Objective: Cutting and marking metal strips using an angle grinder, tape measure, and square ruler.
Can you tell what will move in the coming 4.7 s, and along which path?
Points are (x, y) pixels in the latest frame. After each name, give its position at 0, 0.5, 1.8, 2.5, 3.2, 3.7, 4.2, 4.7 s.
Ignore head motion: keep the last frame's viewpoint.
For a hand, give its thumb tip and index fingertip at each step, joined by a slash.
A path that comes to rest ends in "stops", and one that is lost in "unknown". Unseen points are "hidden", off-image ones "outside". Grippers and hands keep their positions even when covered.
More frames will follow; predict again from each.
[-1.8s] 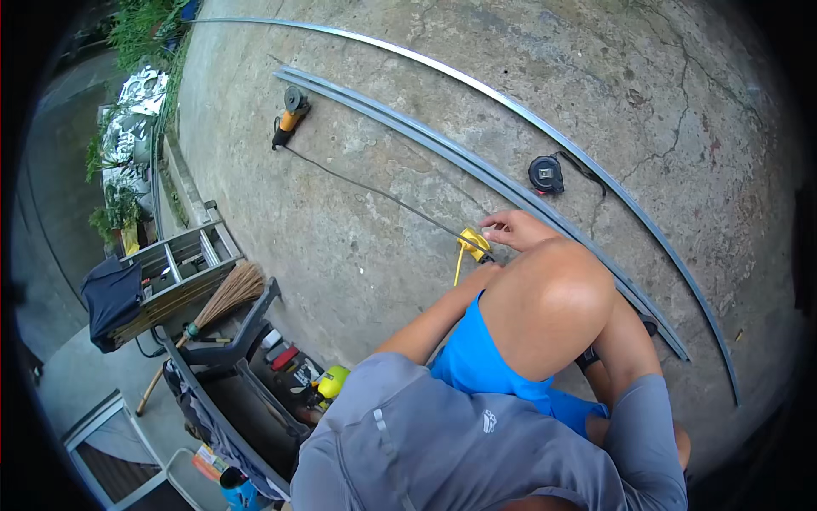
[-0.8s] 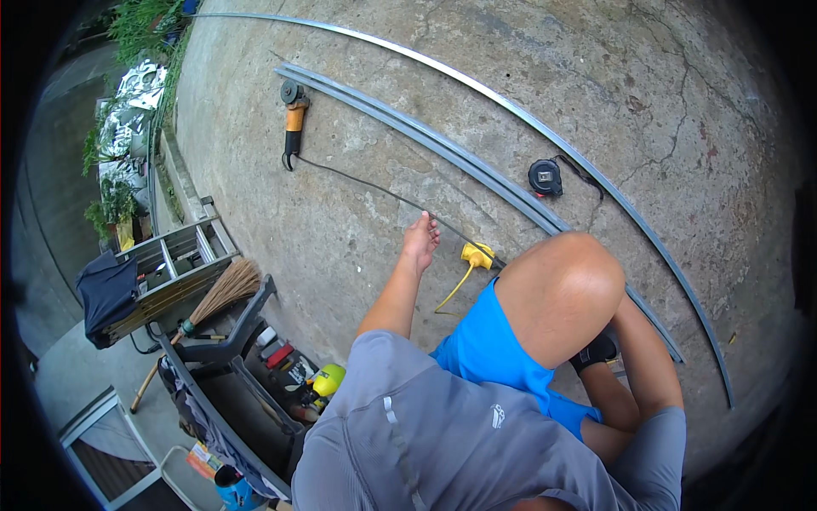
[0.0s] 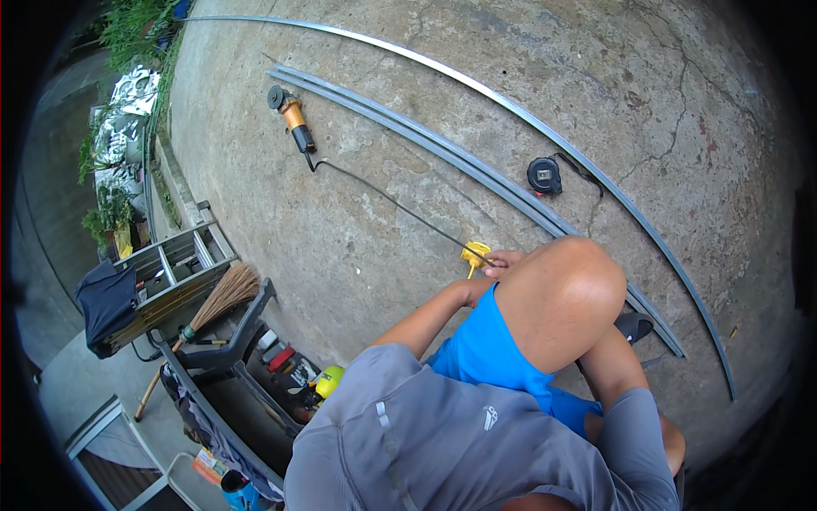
orange and black corded angle grinder: (294, 119) (302, 110) (364, 142) (353, 143) (688, 63) hidden (746, 380) (760, 374)
left hand: (506, 316)/(515, 302) (415, 202)/(407, 208) (396, 177)/(390, 194) (370, 145)/(374, 151) (706, 178)/(694, 154) (673, 370)/(686, 342) (638, 378)/(667, 354) (635, 376)/(655, 358)
right hand: (493, 260)/(488, 250) (499, 268)/(495, 253) (531, 279)/(526, 258) (640, 282)/(642, 265) (739, 285)/(737, 264) (719, 356)/(714, 335) (698, 368)/(698, 356) (695, 369)/(693, 360)

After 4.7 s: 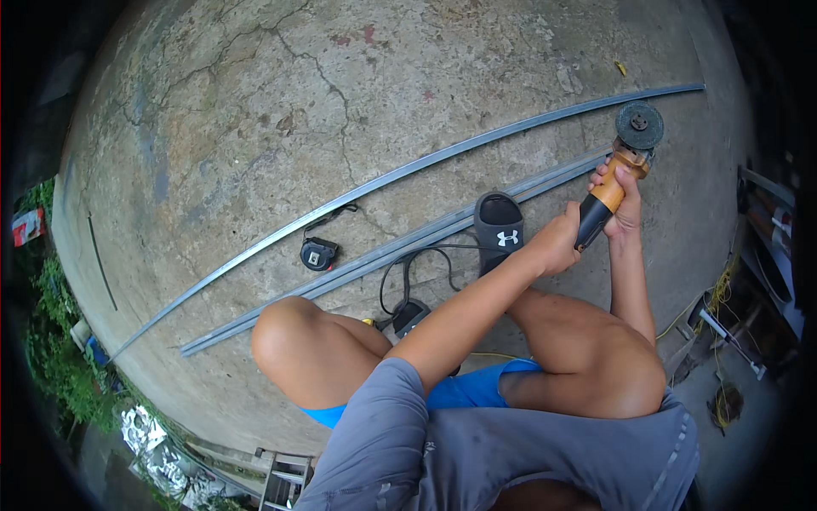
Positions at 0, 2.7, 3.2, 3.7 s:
orange and black corded angle grinder: (613, 187) (562, 177) stops
long galvanized metal strip: (291, 227) (344, 200) stops
left hand: (574, 250)/(573, 212) (455, 158)/(452, 143) stops
right hand: (617, 168)/(608, 161) (547, 181)/(550, 177) stops

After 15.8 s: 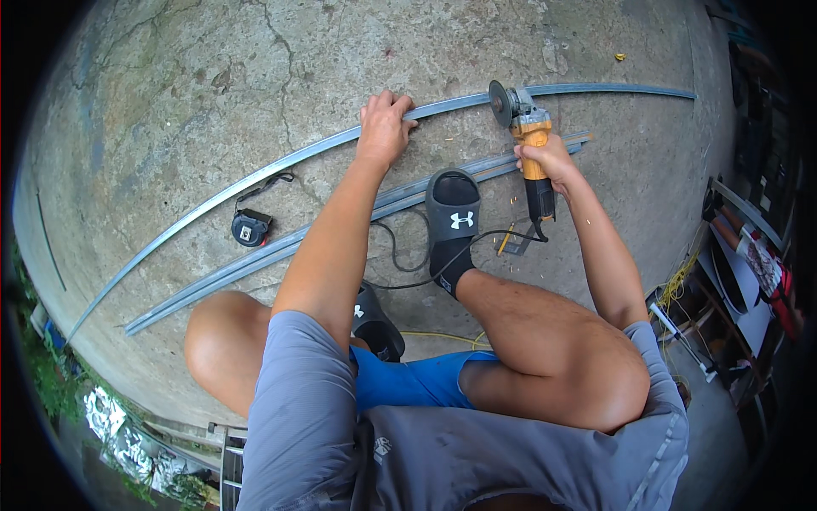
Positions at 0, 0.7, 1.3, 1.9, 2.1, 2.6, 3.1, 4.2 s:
orange and black corded angle grinder: (534, 146) (544, 161) (540, 163) (545, 165) (544, 165) (536, 163) (531, 154) (531, 152)
left hand: (412, 123)/(410, 110) (406, 122)/(408, 115) (409, 126)/(411, 113) (417, 135)/(416, 129) (418, 130)/(419, 115) (410, 122)/(415, 105) stops
right hand: (516, 149)/(517, 143) (527, 163)/(529, 156) (522, 166)/(525, 159) (528, 166)/(530, 158) (527, 169)/(528, 159) (518, 164)/(520, 161) (512, 157)/(516, 152) (514, 155)/(516, 152)

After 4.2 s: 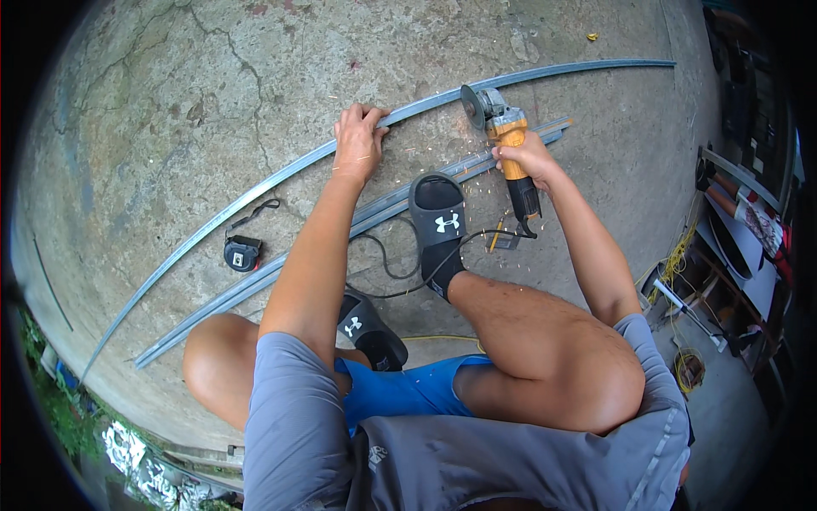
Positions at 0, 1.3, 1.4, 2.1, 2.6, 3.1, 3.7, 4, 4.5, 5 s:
right hand: (493, 151)/(496, 147) (492, 144)/(494, 140) (493, 143)/(495, 139) (492, 140)/(493, 134) (492, 135)/(492, 129) (493, 138)/(493, 133) (492, 138)/(492, 132) (492, 136)/(492, 130) (494, 136)/(493, 130) (502, 145)/(501, 139)

